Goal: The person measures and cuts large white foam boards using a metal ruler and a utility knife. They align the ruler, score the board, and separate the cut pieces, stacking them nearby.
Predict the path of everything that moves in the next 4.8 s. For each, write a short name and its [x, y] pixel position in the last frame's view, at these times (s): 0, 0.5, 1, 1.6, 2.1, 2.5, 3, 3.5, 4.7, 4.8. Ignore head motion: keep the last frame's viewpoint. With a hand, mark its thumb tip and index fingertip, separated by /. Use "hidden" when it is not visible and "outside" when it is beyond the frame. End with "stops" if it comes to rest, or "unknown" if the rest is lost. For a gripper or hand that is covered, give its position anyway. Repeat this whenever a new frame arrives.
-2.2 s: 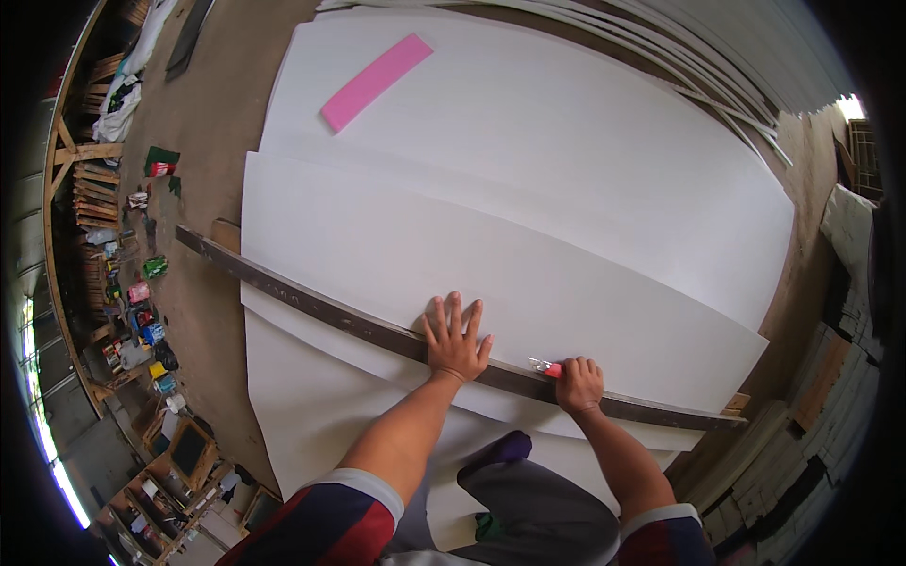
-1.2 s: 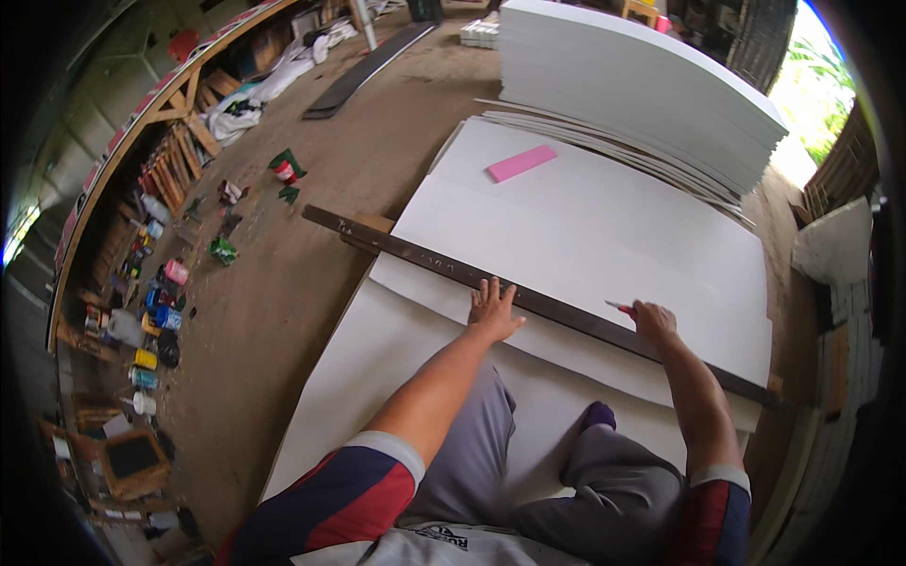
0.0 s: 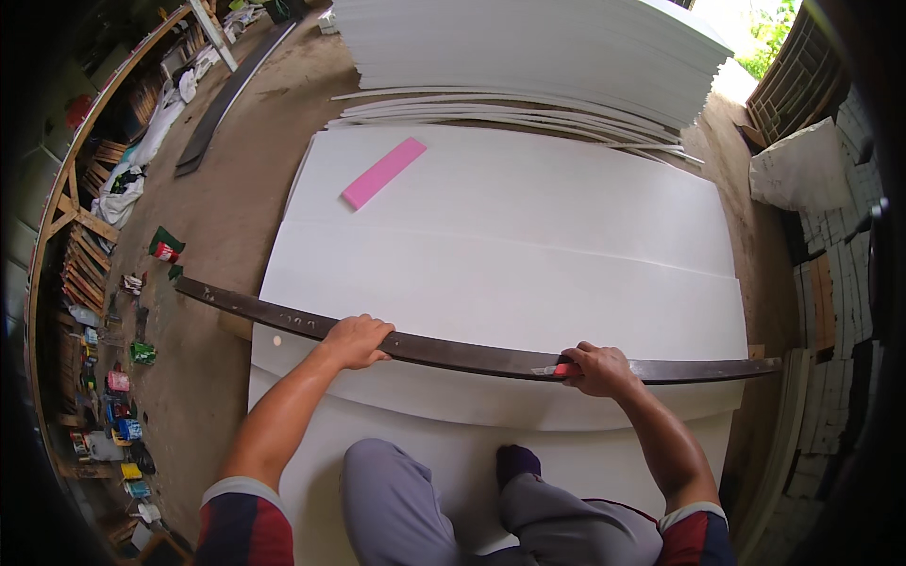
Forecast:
long dark metal ruler: [467, 357] [471, 245] [467, 225] [480, 178] stops
red utility knife: [562, 371] [565, 240] [548, 225] [535, 277] [411, 326] [290, 350] [275, 347] [305, 353] [652, 400] [677, 397]
narrow white foam strip: [467, 398] [467, 398] [467, 398] [467, 398] [380, 401] [361, 401] [351, 406] [358, 414] [463, 408] [478, 409]
left hand: [387, 356]/[388, 328] [405, 238]/[406, 210] [424, 233]/[411, 202] [339, 349]/[314, 333] [270, 353]/[256, 350] [286, 367]/[268, 362] [286, 369]/[268, 364] [284, 369]/[265, 366] [540, 423]/[534, 393] [553, 426]/[548, 396]
right hand: [568, 381]/[568, 357] [574, 249]/[571, 231] [553, 230]/[557, 219] [541, 281]/[544, 267] [426, 336]/[420, 324] [315, 356]/[289, 342] [299, 353]/[274, 341] [331, 362]/[310, 347] [671, 409]/[674, 406] [691, 407]/[692, 405]

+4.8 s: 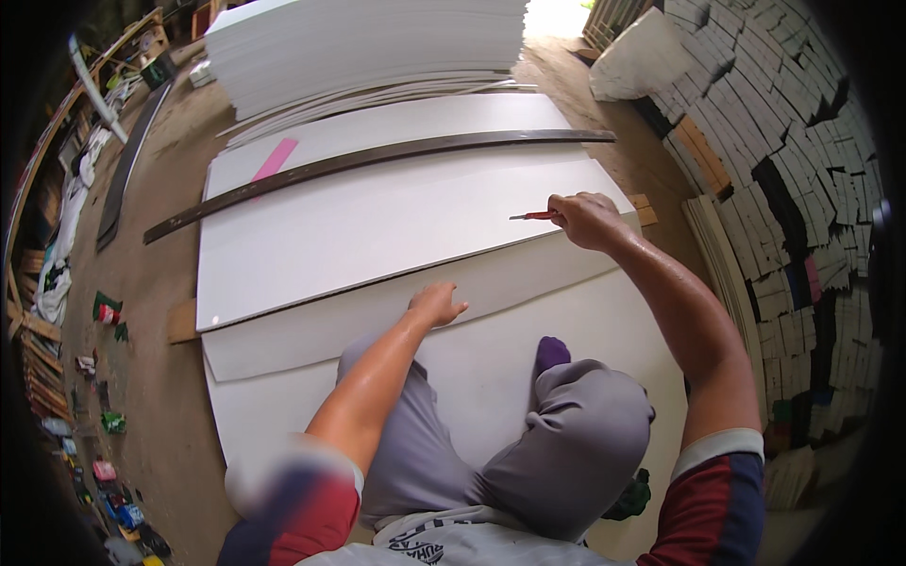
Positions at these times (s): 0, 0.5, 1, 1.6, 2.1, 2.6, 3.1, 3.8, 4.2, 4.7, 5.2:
red utility knife: [539, 215] [579, 241] [620, 223] [639, 223] [641, 221] [657, 214] [546, 194] [478, 171] stops
narrow white foam strip: [394, 307] [460, 293] [499, 277] [533, 273] [537, 279] [537, 290] [493, 304] [493, 304] [493, 304] [462, 309] [478, 283]
wide white foam board: [382, 238] [382, 238] [382, 238] [382, 238] [382, 238] [382, 238] [465, 222] [441, 246] [426, 243] [534, 170] [534, 170]
left hand: [467, 305]/[453, 286] [523, 277]/[509, 251] [548, 279]/[538, 248] [593, 250]/[572, 252] [599, 254]/[581, 259] [596, 268]/[581, 261] [481, 250]/[462, 230] [494, 263]/[470, 239] [488, 270]/[469, 242] [449, 350]/[415, 310] [408, 322]/[412, 304]
right hand: [555, 216]/[559, 218] [587, 250]/[588, 249] [621, 234]/[621, 233] [646, 229]/[642, 227] [652, 223]/[647, 225] [664, 219]/[663, 220] [549, 210]/[546, 196] [479, 196]/[474, 182] [483, 239]/[474, 226] [522, 334]/[497, 288] [552, 279]/[542, 273]

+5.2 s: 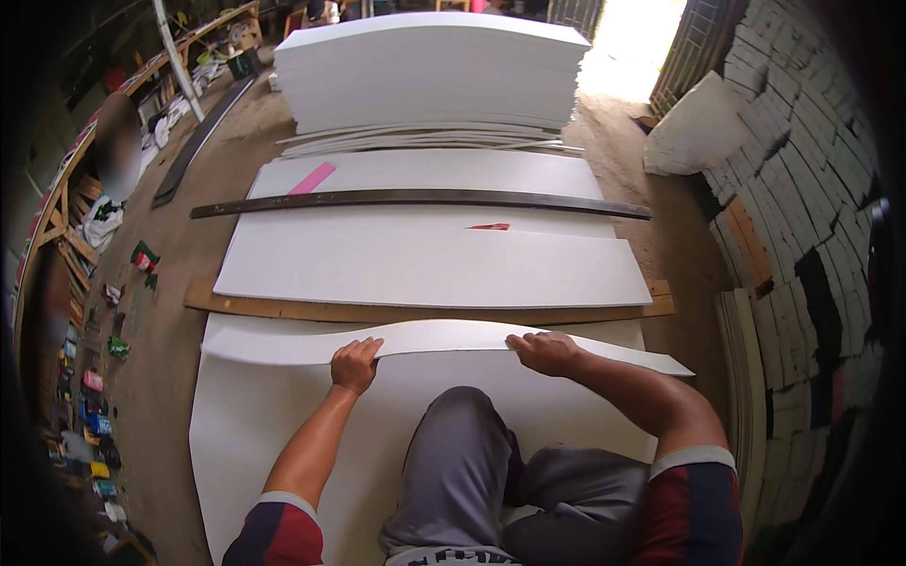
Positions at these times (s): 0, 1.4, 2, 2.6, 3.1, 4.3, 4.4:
narrow white foam strip: [442, 335] [765, 382] [766, 401] [740, 407] stops
wide white foam board: [428, 269] [428, 269] [428, 269] [428, 269] [428, 269] [497, 265] [479, 275]
left hand: [374, 353]/[381, 338] [741, 331]/[754, 331] [765, 358]/[776, 350] [709, 410]/[709, 397] [712, 418]/[710, 406] [490, 326]/[476, 284] [460, 343]/[444, 299]
right hand: [523, 351]/[517, 342] [791, 475]/[798, 457] [777, 475]/[785, 461] [729, 467]/[736, 470] [736, 446]/[737, 453] [562, 324]/[561, 291] [552, 329]/[547, 305]

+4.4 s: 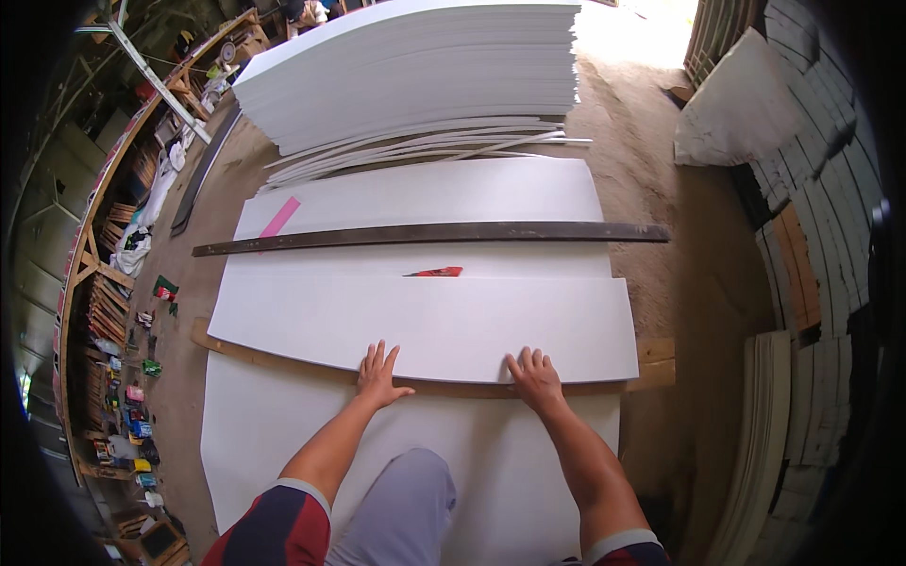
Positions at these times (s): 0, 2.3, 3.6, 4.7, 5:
wide white foam board: [422, 328] [114, 180] [196, 22] outside outside
left hand: [409, 392]/[395, 347] [89, 259]/[100, 227] [148, 110]/[161, 88] [260, 37]/[275, 25] [296, 51]/[310, 35]
right hand: [516, 383]/[512, 356] [211, 42]/[218, 37] outside outside outside

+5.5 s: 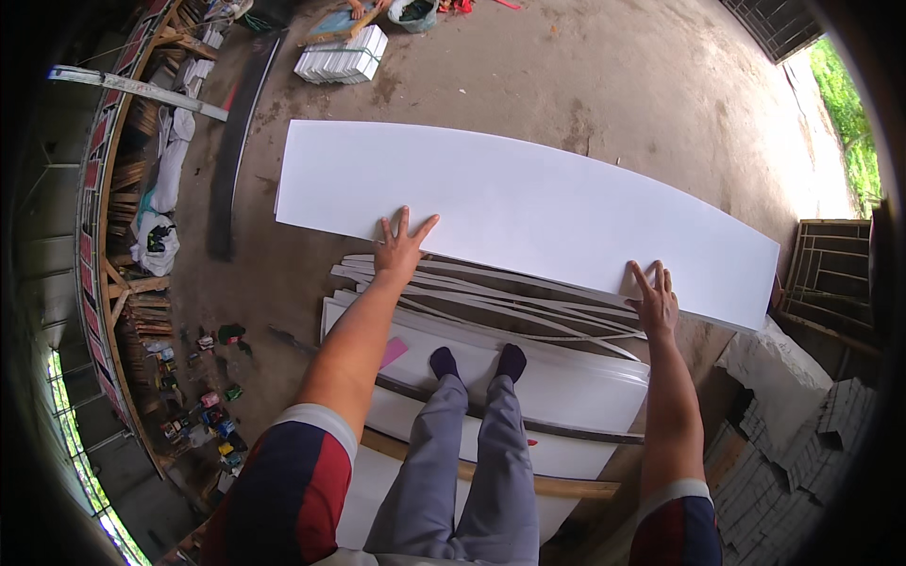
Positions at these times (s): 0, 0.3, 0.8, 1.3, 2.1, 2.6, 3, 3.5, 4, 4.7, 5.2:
wide white foam board: [538, 212] [536, 209] [503, 201] [464, 196] [438, 227] [357, 478] stops
left hand: [421, 253]/[435, 214] [423, 249]/[436, 212] [438, 256]/[430, 214] [484, 236]/[480, 258] [483, 330]/[486, 340] [469, 411]/[466, 410] [411, 480]/[411, 470] [377, 537]/[379, 526] outside outside outside
right hand: [632, 303]/[636, 261] [631, 303]/[636, 259] [616, 289]/[632, 264] [556, 182]/[568, 146] [546, 261]/[556, 225] [496, 389]/[505, 359] [445, 480]/[444, 463] [389, 549]/[381, 537] outside/[370, 565] outside outside

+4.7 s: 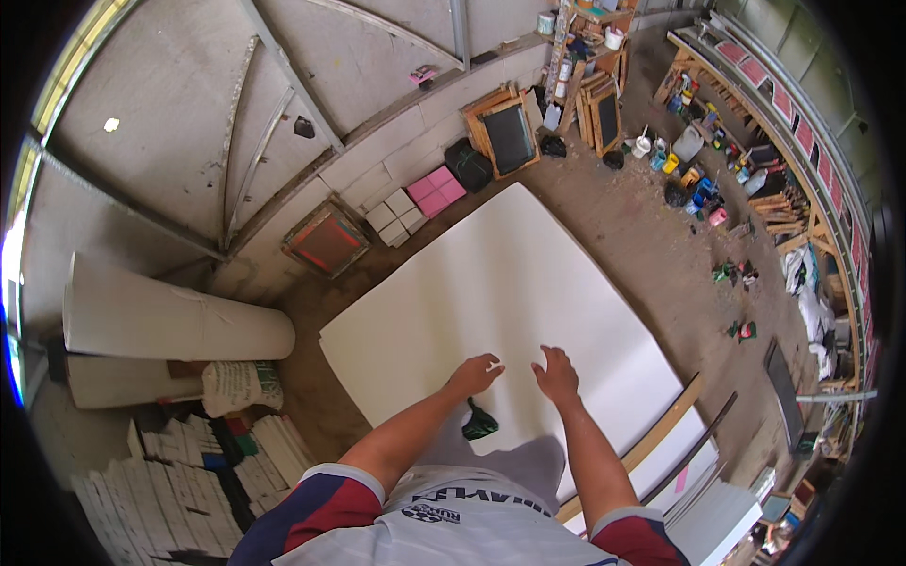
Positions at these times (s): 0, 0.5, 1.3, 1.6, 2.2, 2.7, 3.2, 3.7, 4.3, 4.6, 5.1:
left hand: [505, 368]/[497, 362] [463, 281]/[459, 280] [432, 234]/[428, 236] [446, 234]/[443, 230] [451, 251]/[438, 250] [448, 248]/[436, 249] [445, 243]/[434, 243] [429, 259]/[424, 256] [486, 356]/[487, 349] [496, 391]/[491, 381] [547, 434]/[548, 423]
right hand: [535, 366]/[545, 348] [493, 291]/[506, 279] [438, 232]/[452, 234] [428, 235]/[443, 245] [430, 247]/[447, 261] [425, 236]/[444, 258] [427, 235]/[441, 255] [432, 267]/[438, 274] [477, 393]/[485, 403] [472, 443]/[477, 451] [482, 490]/[484, 493]

